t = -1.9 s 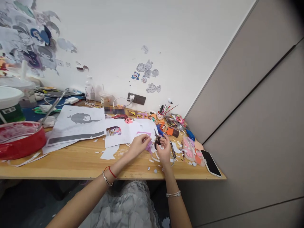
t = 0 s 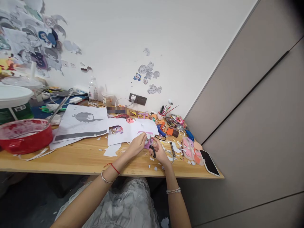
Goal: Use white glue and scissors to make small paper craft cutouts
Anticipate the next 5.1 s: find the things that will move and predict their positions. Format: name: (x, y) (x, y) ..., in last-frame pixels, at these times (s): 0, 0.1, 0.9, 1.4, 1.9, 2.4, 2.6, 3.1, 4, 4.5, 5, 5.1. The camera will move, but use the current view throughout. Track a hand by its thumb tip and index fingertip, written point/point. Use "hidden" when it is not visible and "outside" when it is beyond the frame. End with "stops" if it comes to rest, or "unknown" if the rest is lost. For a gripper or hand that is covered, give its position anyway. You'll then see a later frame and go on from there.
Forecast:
right hand: (148, 150)/(151, 138) (148, 150)/(151, 138) (148, 151)/(151, 138) (148, 150)/(153, 135) (149, 149)/(155, 135) (148, 150)/(153, 136) (147, 151)/(153, 135) (148, 150)/(153, 135) (147, 152)/(154, 135) (147, 151)/(157, 135) stops

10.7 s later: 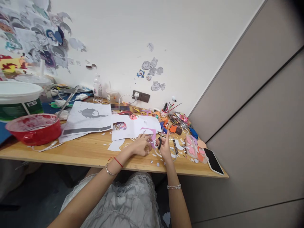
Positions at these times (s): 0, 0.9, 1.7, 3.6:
black-handled scissors: (160, 141) (156, 143) (153, 145) (156, 142)
left hand: (148, 152)/(151, 151) (152, 135)/(151, 136) (149, 132)/(148, 134) (51, 76)/(68, 78)
right hand: (157, 139)/(169, 131) (152, 143)/(164, 131) (149, 146)/(159, 131) (153, 143)/(164, 131)

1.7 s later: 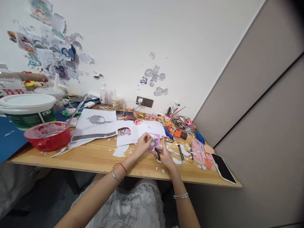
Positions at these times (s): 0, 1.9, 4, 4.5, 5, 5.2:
black-handled scissors: (157, 150) (160, 148) (167, 148) stops
white tissue: hidden (88, 126) (128, 156) (144, 162) (149, 157) (147, 155)
left hand: (153, 137)/(151, 139) (64, 88)/(78, 89) (120, 149)/(124, 145) (117, 160)/(121, 149) (117, 157)/(119, 146) (115, 158)/(118, 149)
right hand: (153, 152)/(163, 136) (158, 148)/(168, 136) (146, 146)/(146, 139) (154, 162)/(153, 160) (142, 166)/(146, 155) (141, 163)/(141, 152)

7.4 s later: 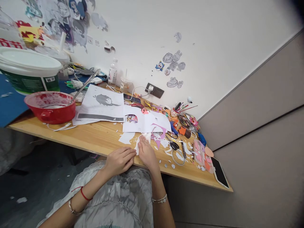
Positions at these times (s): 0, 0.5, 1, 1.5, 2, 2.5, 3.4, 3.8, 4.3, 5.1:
white tissue: (142, 141) (140, 138) (137, 141) (150, 147) (143, 138) (136, 138) (145, 149) (143, 150) (135, 138) (141, 148)
left hand: (132, 157)/(137, 153) (131, 160)/(136, 160) (130, 162)/(136, 161) (130, 162)/(135, 162) (126, 143)/(129, 141) (125, 139)/(126, 140) (118, 133)/(121, 130) (119, 134)/(121, 133) (119, 135)/(121, 134) (119, 135)/(121, 136)
right hand: (139, 143)/(139, 136) (134, 146)/(133, 137) (143, 151)/(132, 146) (155, 149)/(150, 143) (147, 140)/(144, 138) (136, 141)/(132, 141) (148, 156)/(142, 159) (145, 153)/(143, 143) (138, 139)/(133, 140) (149, 152)/(143, 155)

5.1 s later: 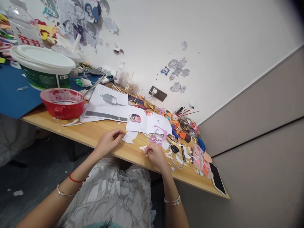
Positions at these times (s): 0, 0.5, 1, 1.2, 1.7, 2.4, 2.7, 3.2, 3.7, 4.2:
white tissue: (143, 148) (145, 156) (145, 135) (142, 131) (137, 143) (142, 146) (143, 146) (143, 142) (147, 142) (143, 141)
left hand: (123, 135)/(125, 135) (124, 135)/(125, 136) (125, 136)/(125, 136) (124, 137)/(124, 137) (125, 139)/(123, 137) (142, 138)/(141, 140) (142, 140)/(142, 140) (141, 141)/(140, 138) (146, 144)/(143, 141) (143, 141)/(143, 138)
right hand: (151, 153)/(145, 155) (153, 160)/(147, 163) (148, 138)/(143, 138) (146, 133)/(142, 132) (143, 145)/(136, 143) (148, 146)/(146, 143) (150, 144)/(145, 144) (145, 145)/(143, 143) (150, 145)/(145, 145) (147, 149)/(142, 143)

